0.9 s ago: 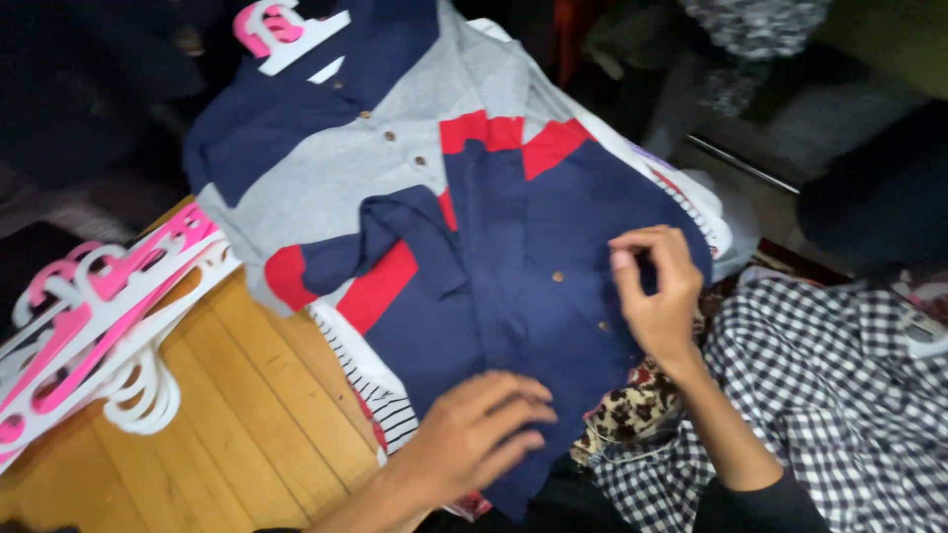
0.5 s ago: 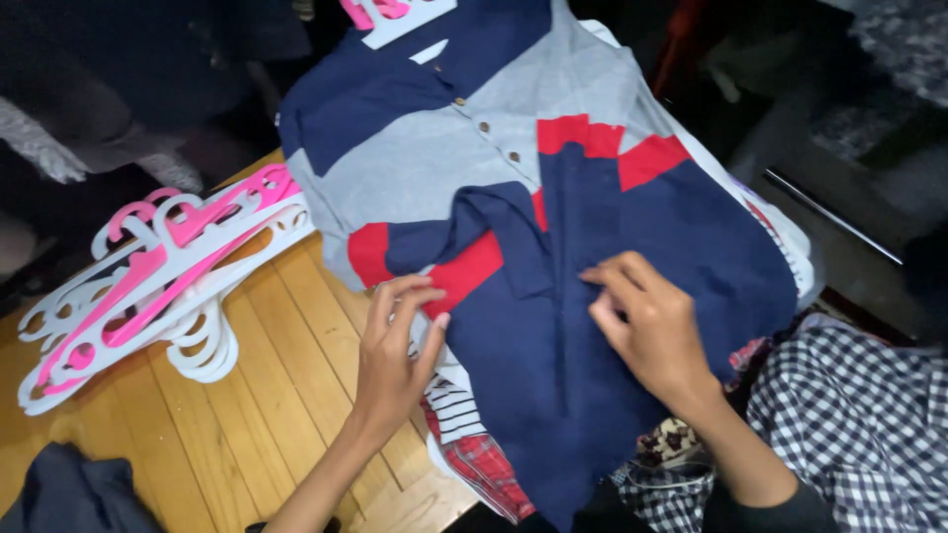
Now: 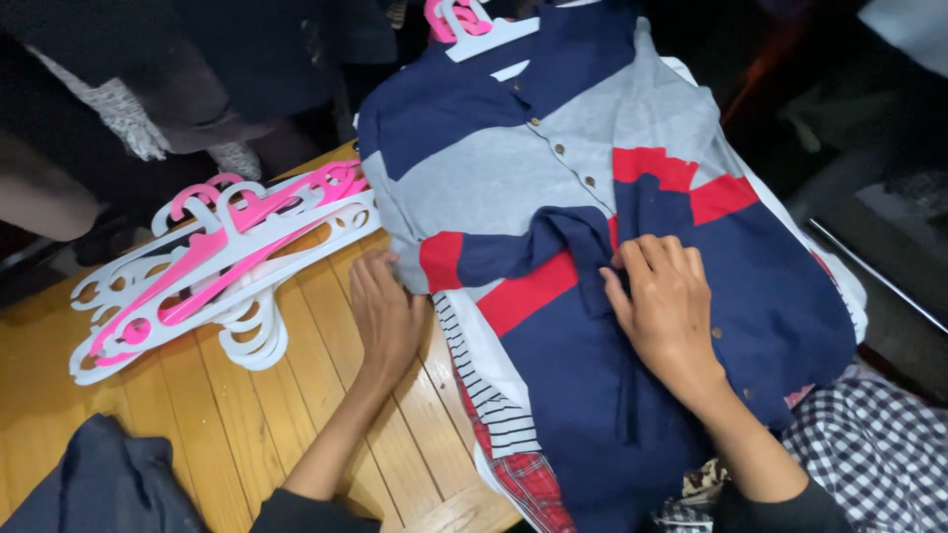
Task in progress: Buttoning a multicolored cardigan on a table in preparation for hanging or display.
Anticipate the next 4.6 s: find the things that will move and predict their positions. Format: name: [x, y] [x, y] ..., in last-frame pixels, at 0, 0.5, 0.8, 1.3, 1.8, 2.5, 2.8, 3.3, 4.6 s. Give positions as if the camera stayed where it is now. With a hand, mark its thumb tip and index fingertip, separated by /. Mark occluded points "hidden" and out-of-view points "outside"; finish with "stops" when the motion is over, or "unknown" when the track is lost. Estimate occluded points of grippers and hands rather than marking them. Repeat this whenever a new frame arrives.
left hand: [411, 289]/[399, 263] [402, 285]/[387, 273] [384, 241]/[382, 238] [499, 307]/[464, 299] [437, 183]/[437, 188] [513, 192]/[492, 177] [443, 230]/[451, 220] [448, 220]/[448, 231] [497, 287]/[490, 258]
right hand: [604, 271]/[618, 268] [580, 270]/[595, 253] [651, 249]/[685, 234] [716, 325]/[708, 311] [665, 298]/[721, 308] [720, 272]/[722, 272] [746, 260]/[755, 291] [712, 250]/[706, 244] [601, 285]/[596, 237]

